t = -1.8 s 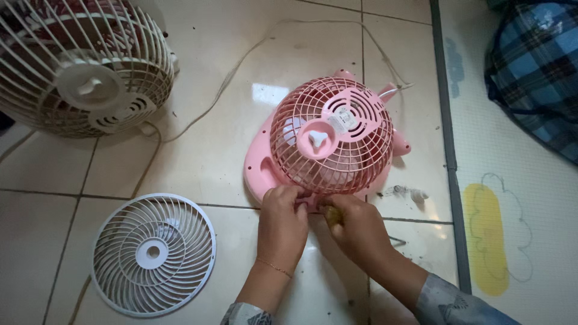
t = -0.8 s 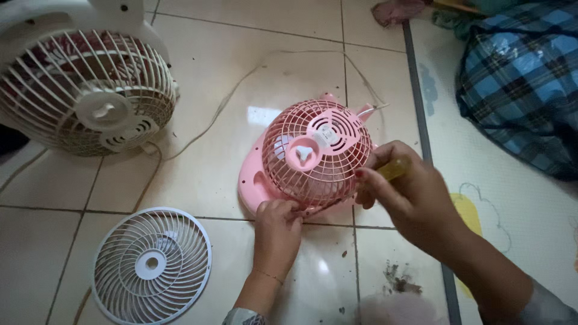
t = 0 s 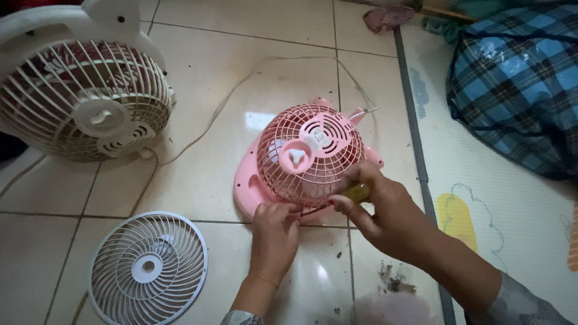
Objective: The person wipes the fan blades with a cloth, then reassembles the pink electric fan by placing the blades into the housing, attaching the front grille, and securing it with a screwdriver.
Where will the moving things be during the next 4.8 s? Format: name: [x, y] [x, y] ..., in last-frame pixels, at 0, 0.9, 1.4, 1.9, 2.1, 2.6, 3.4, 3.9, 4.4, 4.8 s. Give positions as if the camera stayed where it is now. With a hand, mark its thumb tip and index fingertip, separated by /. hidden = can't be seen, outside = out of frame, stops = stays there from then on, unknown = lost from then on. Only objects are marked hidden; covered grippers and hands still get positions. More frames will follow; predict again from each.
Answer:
yellow-handled screwdriver: [343, 198] hidden hidden hidden hidden hidden hidden hidden [316, 182] [326, 178]
left hand: [295, 221]/[296, 209] [323, 208]/[325, 200] [316, 203]/[317, 193] [317, 201]/[319, 193] [318, 200]/[317, 191] [318, 200]/[318, 191] [316, 199]/[318, 189] [317, 201]/[320, 190] [308, 198]/[313, 185] [308, 201]/[313, 189]
right hand: [336, 203]/[344, 185] [340, 206]/[335, 197] [331, 199]/[336, 189] [337, 203]/[331, 187] [328, 194]/[330, 188] [329, 195]/[328, 185] [334, 199]/[328, 188] [328, 193]/[341, 185] [307, 182]/[323, 177] [323, 191]/[318, 182]

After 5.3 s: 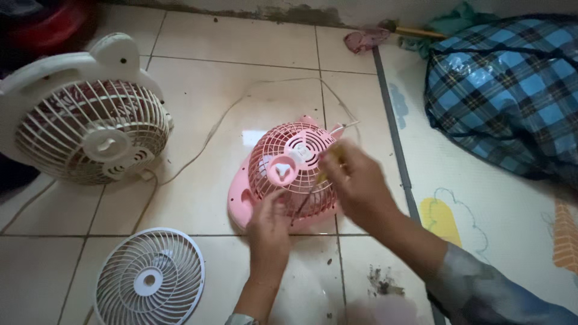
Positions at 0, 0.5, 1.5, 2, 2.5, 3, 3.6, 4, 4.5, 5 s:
pink electric fan: [292, 176] [293, 175] [320, 145] [331, 137] [337, 132] [334, 138] [341, 155] [343, 153] [344, 155] [347, 155]
yellow-handled screwdriver: [319, 181] [356, 177] [359, 143] [361, 144] [347, 154] [348, 186] [378, 208] [379, 204] [378, 203] [371, 184]
left hand: [279, 205]/[281, 192] [245, 204]/[218, 199] [296, 183]/[287, 193] [314, 206]/[308, 197] [292, 202]/[287, 190] [291, 200]/[288, 203] [313, 202]/[309, 195] [322, 198]/[321, 190] [323, 197]/[327, 187] [316, 197]/[315, 185]
right hand: [322, 156]/[323, 162] [359, 142]/[353, 147] [352, 140]/[352, 129] [354, 143]/[358, 143] [342, 157]/[343, 156] [329, 183]/[327, 187] [359, 212]/[360, 211] [357, 205]/[360, 206] [358, 203]/[353, 199] [361, 190]/[362, 197]

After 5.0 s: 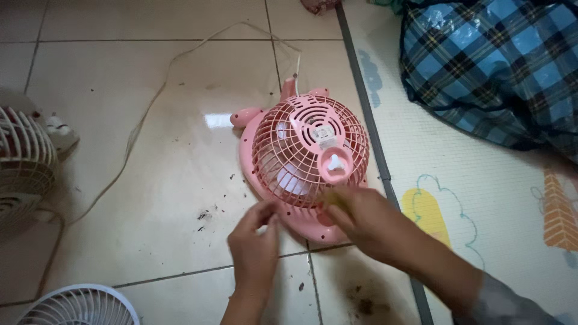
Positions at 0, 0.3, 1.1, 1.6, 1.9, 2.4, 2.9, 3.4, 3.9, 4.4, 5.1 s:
yellow-handled screwdriver: [339, 200] [350, 174] [324, 190] [311, 177] hidden hidden hidden [306, 192] [308, 195] [311, 198] [305, 194]
left hand: [275, 216]/[274, 202] [279, 225]/[276, 206] [290, 223]/[285, 205] [295, 209]/[293, 200] [296, 211]/[295, 199] [301, 209]/[301, 195] [303, 205]/[304, 193] [298, 202]/[299, 192] [301, 202]/[302, 192] [307, 203]/[306, 193] [300, 203]/[302, 193]
right hand: [327, 211]/[329, 216] [353, 175]/[342, 175] [322, 200]/[322, 173] [301, 191]/[305, 172] [303, 207]/[318, 193] [324, 213]/[317, 190] [333, 213]/[305, 190] [317, 207]/[288, 177] [308, 195]/[323, 181] [329, 207]/[337, 185] [305, 203]/[322, 187]

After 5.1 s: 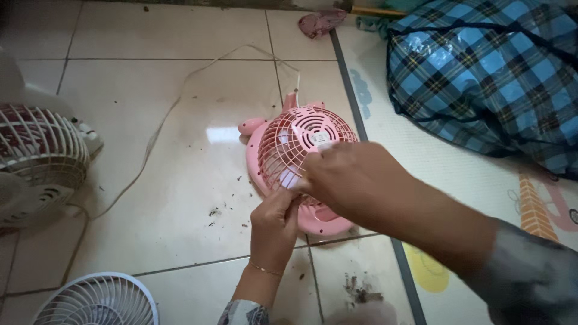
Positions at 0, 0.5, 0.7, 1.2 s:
yellow-handled screwdriver: [303, 190] [299, 187] [297, 186] [293, 147]
left hand: [299, 199]/[301, 190] [300, 200]/[301, 191] [293, 201]/[295, 191] [250, 194]/[248, 183]
right hand: [303, 195]/[318, 181] [312, 195]/[314, 177] [305, 196]/[303, 188] [300, 123]/[305, 115]

